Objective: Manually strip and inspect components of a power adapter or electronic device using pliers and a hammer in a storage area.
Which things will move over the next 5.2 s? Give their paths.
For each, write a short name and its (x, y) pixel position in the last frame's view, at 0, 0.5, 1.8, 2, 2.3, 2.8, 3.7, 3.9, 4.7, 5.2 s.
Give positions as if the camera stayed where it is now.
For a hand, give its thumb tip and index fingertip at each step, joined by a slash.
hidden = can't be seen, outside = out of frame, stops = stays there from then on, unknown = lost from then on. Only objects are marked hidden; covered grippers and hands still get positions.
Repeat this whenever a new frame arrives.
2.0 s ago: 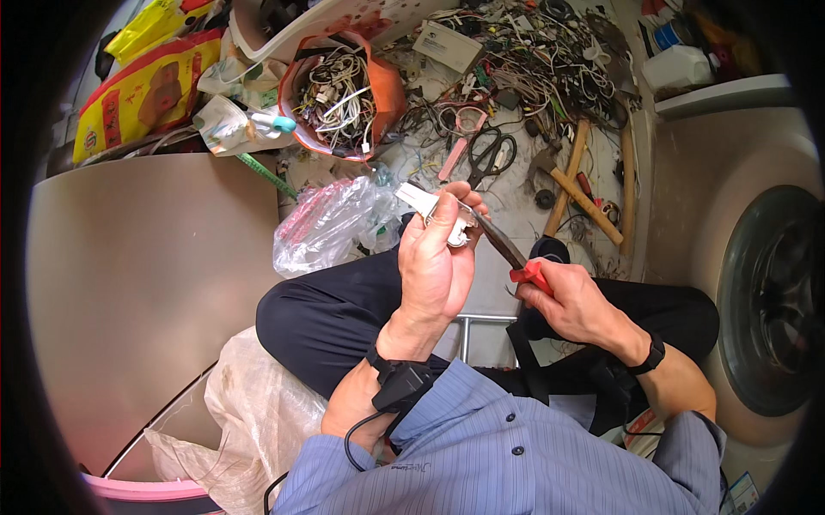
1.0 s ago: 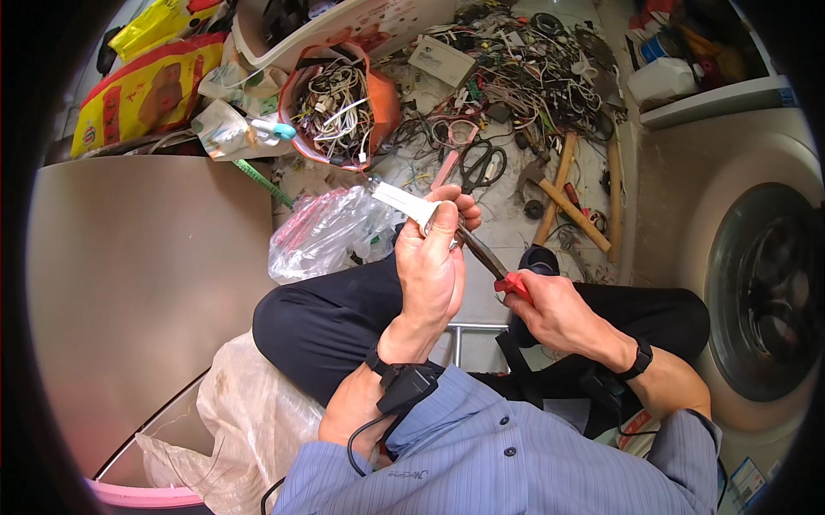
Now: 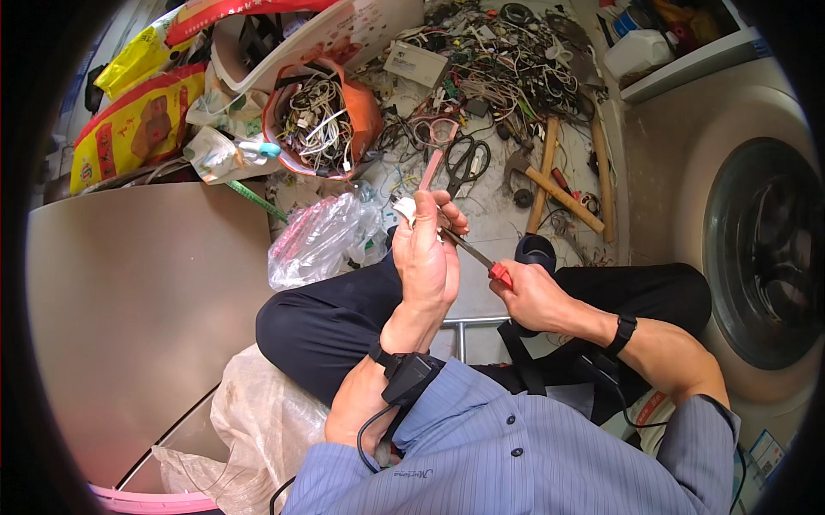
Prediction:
red-handled long-nose pliers: (494, 268) (496, 251) (497, 253) (497, 253) (501, 253) (503, 251) (503, 249) (507, 247) (544, 211) (540, 217)
white plastic adapter casing: (412, 211) (401, 211) (420, 219) (419, 220) (421, 220) (426, 218) (426, 215) (423, 216) (431, 226) (415, 224)
left hand: (416, 191)/(443, 195) (405, 186)/(430, 191) (397, 184)/(430, 192) (397, 183)/(429, 191) (399, 184)/(430, 190) (405, 182)/(438, 189) (404, 179)/(437, 187) (398, 177)/(431, 187) (465, 235)/(473, 213) (458, 221)/(460, 212)
right hand: (498, 283)/(501, 282) (508, 259)/(511, 252) (511, 262)/(509, 250) (521, 257)/(517, 246) (530, 253)/(520, 227) (533, 248)/(524, 223) (530, 245)/(518, 209) (534, 239)/(524, 200) (576, 204)/(571, 165) (570, 213)/(563, 184)

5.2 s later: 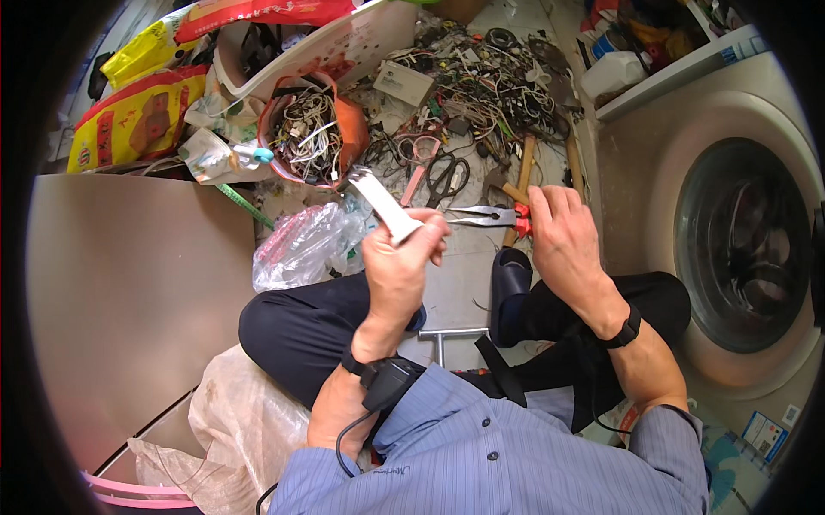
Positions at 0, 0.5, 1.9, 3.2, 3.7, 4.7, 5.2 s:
red-handled long-nose pliers: (513, 218) (534, 201) (513, 247) (496, 260) (494, 266) (482, 291) (486, 277)
white plastic adapter casing: (397, 221) (409, 235) (425, 227) (428, 228) (430, 230) (419, 239) (422, 234)
left hand: (437, 219)/(439, 211) (436, 233)/(434, 235) (413, 197)/(435, 208) (412, 199)/(445, 212) (411, 201)/(446, 211) (388, 201)/(422, 217) (387, 199)/(429, 211)
right hand: (541, 214)/(535, 186) (564, 213)/(556, 193) (519, 262)/(523, 255) (523, 266)/(523, 257) (520, 269)/(519, 260) (487, 307)/(489, 307) (501, 282)/(505, 276)

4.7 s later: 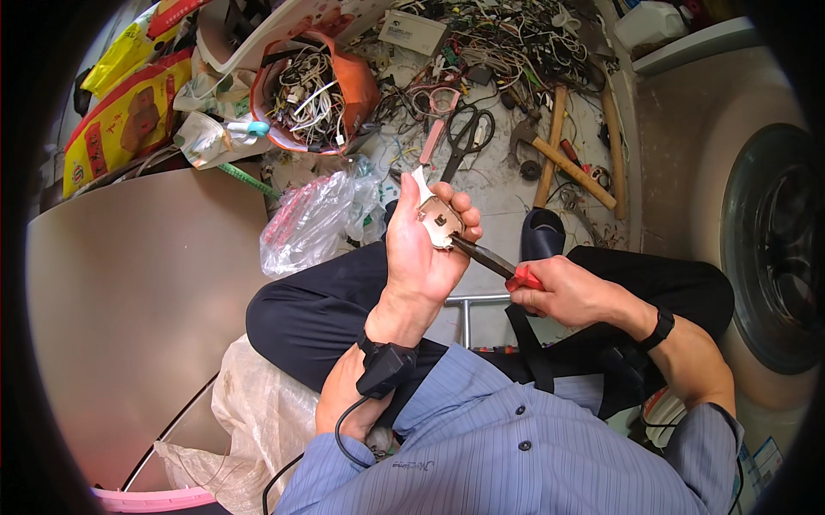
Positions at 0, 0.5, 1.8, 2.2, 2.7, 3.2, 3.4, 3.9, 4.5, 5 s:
red-handled long-nose pliers: (511, 273) (515, 255) (512, 267) (511, 266) (515, 265) (516, 263) (515, 268) (512, 269) (515, 262) (517, 269)
white plastic adapter casing: (437, 216) (440, 211) (448, 216) (449, 212) (459, 214) (463, 214) (453, 210) (459, 210) (446, 194) (461, 206)
left hand: (399, 172)/(439, 191) (397, 171)/(447, 184) (410, 175)/(455, 198) (411, 166)/(459, 190) (430, 160)/(477, 201) (443, 160)/(481, 203) (421, 156)/(471, 192) (428, 157)/(482, 201) (463, 174)/(486, 198) (459, 169)/(486, 200)
right hand: (516, 292)/(518, 290) (533, 262)/(537, 255) (520, 277)/(528, 274) (517, 285)/(525, 285) (526, 284)/(532, 278) (524, 279)/(528, 269) (523, 288)/(525, 278) (521, 286)/(521, 278) (513, 278)/(525, 275) (521, 285)/(527, 280)

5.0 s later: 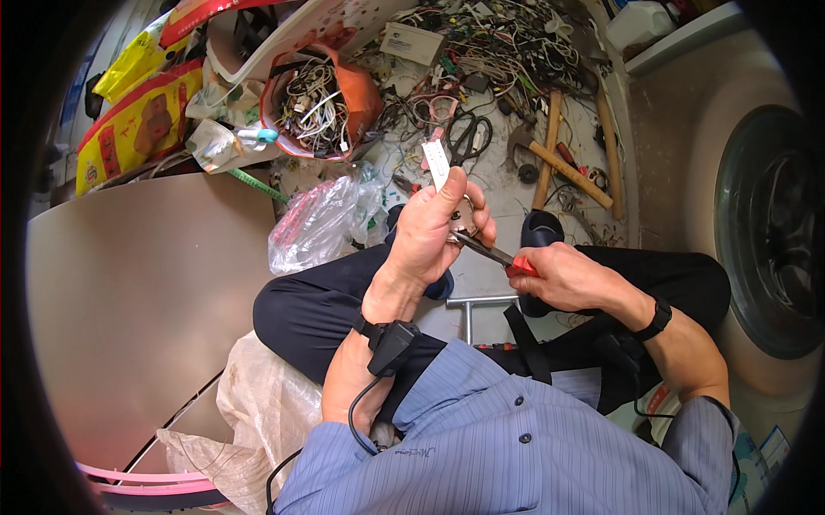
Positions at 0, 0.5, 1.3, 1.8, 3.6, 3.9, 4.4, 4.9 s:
red-handled long-nose pliers: (511, 263) (512, 262) (510, 253) (517, 219) (513, 247) (513, 243) (513, 243) (514, 227)
white plastic adapter casing: (452, 201) (452, 202) (447, 197) (456, 187) (460, 188) (455, 183) (454, 183) (453, 191)
left hand: (449, 166)/(476, 195) (439, 162)/(475, 195) (431, 176)/(464, 183) (431, 150)/(462, 162) (435, 149)/(476, 170) (429, 149)/(467, 163) (436, 151)/(473, 172) (427, 153)/(460, 171)
right hand: (514, 278)/(521, 274) (517, 276)/(525, 275) (513, 264)/(524, 262) (536, 214)/(541, 212) (515, 270)/(522, 267) (517, 265)/(526, 256) (517, 261)/(528, 254) (529, 227)/(538, 225)

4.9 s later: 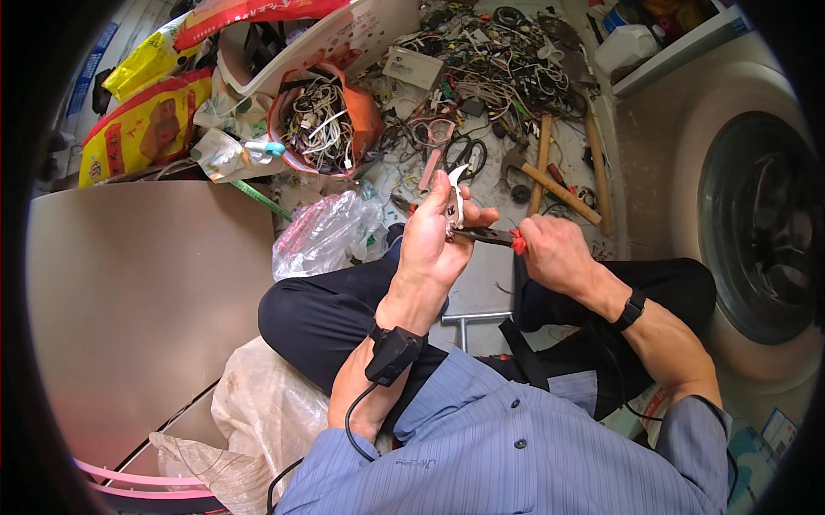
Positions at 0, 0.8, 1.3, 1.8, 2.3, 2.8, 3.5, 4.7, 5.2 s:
red-handled long-nose pliers: (509, 239) (499, 279) (493, 286) (486, 280) (489, 285) (500, 263) (500, 253) (541, 200) (557, 183)
white plastic adapter casing: (455, 205) (462, 187) (452, 188) (445, 191) (437, 193) (415, 189) (444, 202) (454, 245) (454, 236)
left hand: (432, 170)/(461, 186) (432, 165)/(469, 176) (423, 166)/(459, 172) (410, 169)/(449, 175) (413, 170)/(444, 184) (389, 173)/(423, 177) (454, 206)/(463, 204) (467, 249)/(464, 249) (464, 236)/(464, 241)
right hand: (523, 239)/(532, 237) (489, 297)/(505, 317) (491, 294)/(490, 330) (480, 293)/(469, 325) (483, 302)/(480, 328) (490, 278)/(496, 285) (497, 266)/(504, 267) (531, 221)/(526, 227) (543, 202)/(537, 211)

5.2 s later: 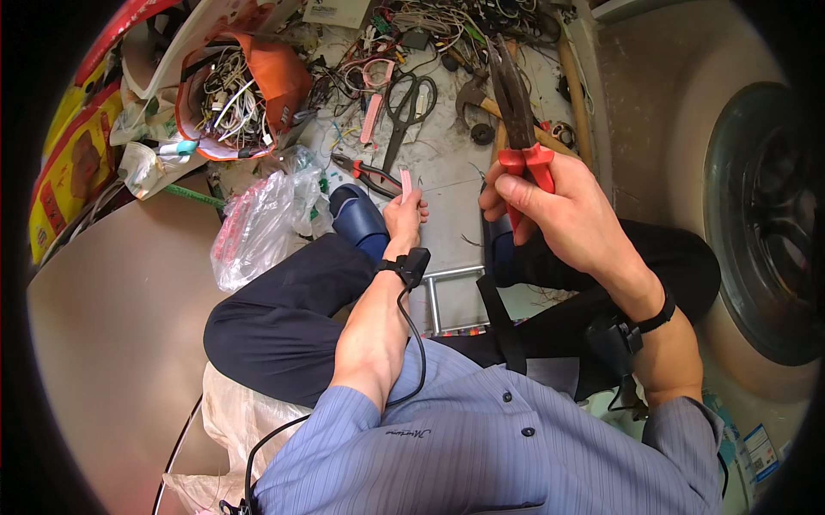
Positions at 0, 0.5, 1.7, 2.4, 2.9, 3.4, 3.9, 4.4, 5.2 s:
red-handled long-nose pliers: (522, 144) (494, 158) (496, 170) (526, 138) (516, 146) (501, 152) (496, 158) (478, 135) (457, 158)
white plastic adapter casing: (407, 189) (415, 176) (442, 197) (470, 167) (460, 178) (452, 178) (449, 181) (406, 182) outside
left hand: (419, 189)/(421, 194) (404, 144)/(429, 145) (363, 165)/(446, 146) (421, 214)/(437, 145) (364, 175)/(436, 148) (358, 169)/(437, 148) (377, 169)/(434, 151) (380, 194)/(384, 147) outside
right hand: (502, 174)/(494, 183) (480, 193)/(482, 198) (478, 206)/(470, 215) (498, 172)/(488, 177) (490, 184)/(482, 191) (481, 186)/(480, 199) (478, 184)/(473, 190) (457, 146)/(457, 175) (426, 181)/(439, 188)

